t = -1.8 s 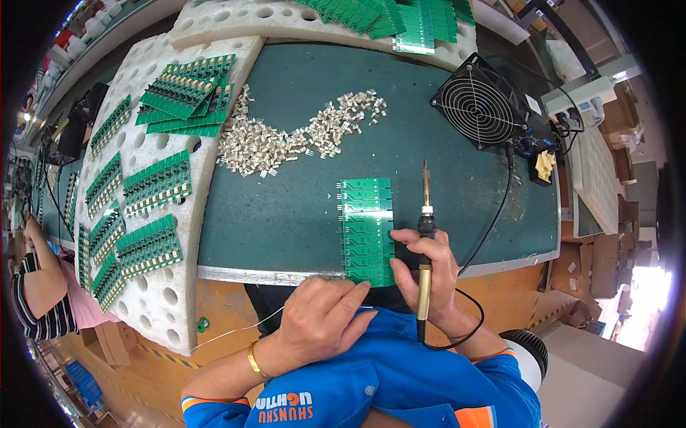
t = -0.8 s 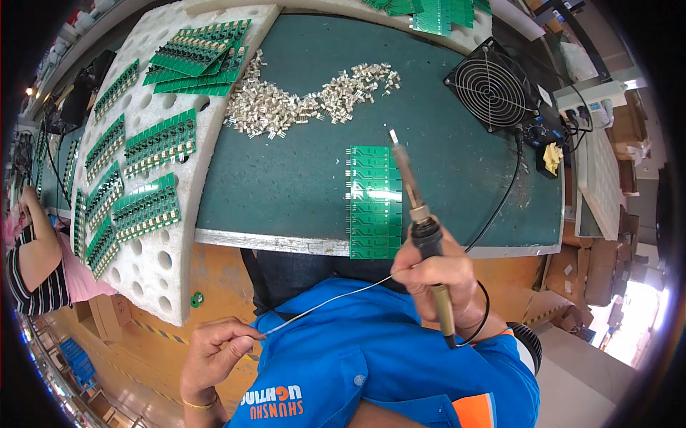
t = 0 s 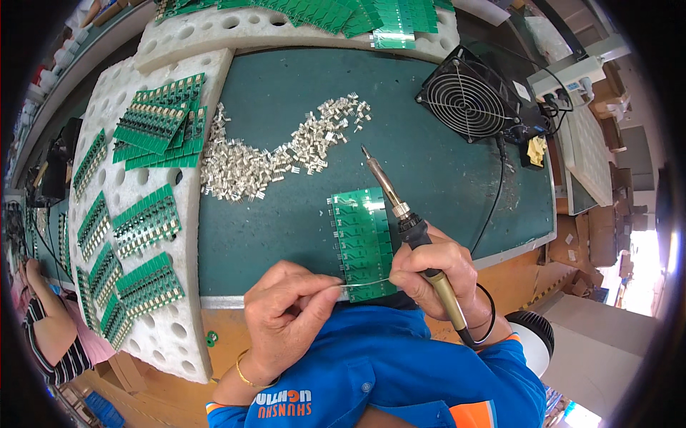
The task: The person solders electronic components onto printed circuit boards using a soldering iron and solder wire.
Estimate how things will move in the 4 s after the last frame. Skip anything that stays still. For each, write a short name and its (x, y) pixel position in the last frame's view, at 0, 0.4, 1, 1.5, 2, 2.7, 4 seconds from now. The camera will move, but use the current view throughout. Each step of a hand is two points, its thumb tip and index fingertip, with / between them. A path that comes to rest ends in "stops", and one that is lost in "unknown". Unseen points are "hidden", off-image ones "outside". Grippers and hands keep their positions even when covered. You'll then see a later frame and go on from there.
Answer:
soldering iron with black and gold handle: (416, 238) (425, 234) (409, 240) (407, 241) (406, 242) (406, 243) (394, 260)
thin silver solder wire: (352, 285) (293, 222) (298, 221) (302, 221) stops
left hand: (333, 287)/(331, 279) (286, 231)/(284, 222) unknown
right hand: (394, 280)/(409, 263) (437, 272)/(420, 229) (397, 240)/(398, 228) (394, 243)/(394, 229) (392, 243)/(393, 231) (391, 244)/(391, 233) (372, 278)/(384, 246)

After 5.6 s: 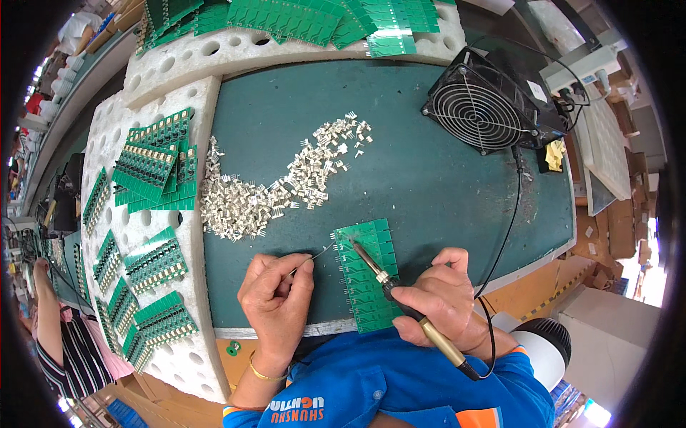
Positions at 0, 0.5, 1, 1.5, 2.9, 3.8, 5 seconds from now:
thin silver solder wire: (313, 258) (316, 260) (318, 261) (318, 260) (322, 258) stops
left hand: (308, 264)/(305, 256) (313, 267)/(310, 262) (314, 268)/(311, 262) (313, 267)/(312, 261) (317, 265)/(318, 258) (318, 265)/(318, 258) (323, 264)/(322, 257)
right hand: (387, 318)/(396, 292) (394, 305)/(397, 292) (394, 301)/(396, 289) (397, 296)/(398, 287) (400, 294)/(400, 286) (395, 300)/(397, 289) (381, 319)/(388, 300)

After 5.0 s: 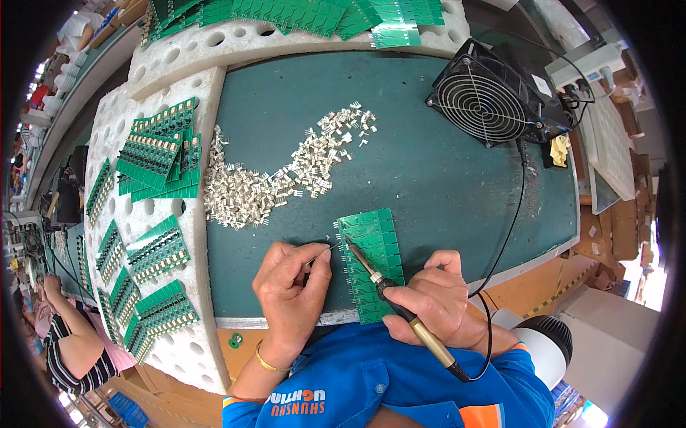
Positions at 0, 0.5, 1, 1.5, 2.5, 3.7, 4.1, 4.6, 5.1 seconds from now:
soldering iron with black and gold handle: (401, 306) (413, 311) (414, 304) (412, 303) (415, 299) (411, 305) (407, 311) (407, 313) (416, 316)
right hand: (383, 310)/(390, 291) (398, 312)/(403, 299) (400, 305)/(405, 292) (399, 301)/(401, 290) (404, 297)/(403, 289) (398, 305)/(402, 294) (396, 312)/(398, 298) (395, 315)/(398, 299) (405, 316)/(408, 304)

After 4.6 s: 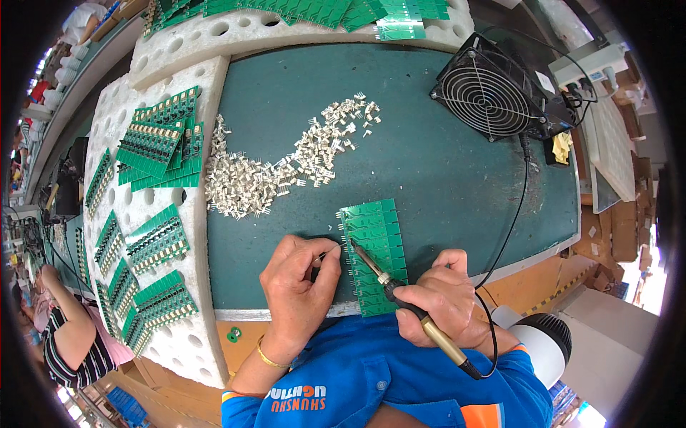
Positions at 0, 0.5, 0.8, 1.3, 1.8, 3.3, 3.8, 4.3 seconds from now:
soldering iron with black and gold handle: (409, 305) (419, 309) (421, 308) (428, 308) (428, 309) (423, 309) stops
thin silver solder wire: (339, 245) (332, 246) (327, 251) (329, 257) (333, 258) (338, 260) (340, 260) hidden
left hand: (332, 253)/(334, 246) (327, 252)/(326, 249) (322, 256)/(317, 258) (326, 263)/(318, 266) (327, 261)/(323, 263) (333, 265)/(328, 266) (333, 265)/(328, 266) unknown
right hand: (396, 307)/(400, 291) (407, 309)/(410, 296) (407, 308)/(411, 295) (416, 307)/(419, 297) (415, 308)/(420, 297) (412, 306)/(412, 299) stops

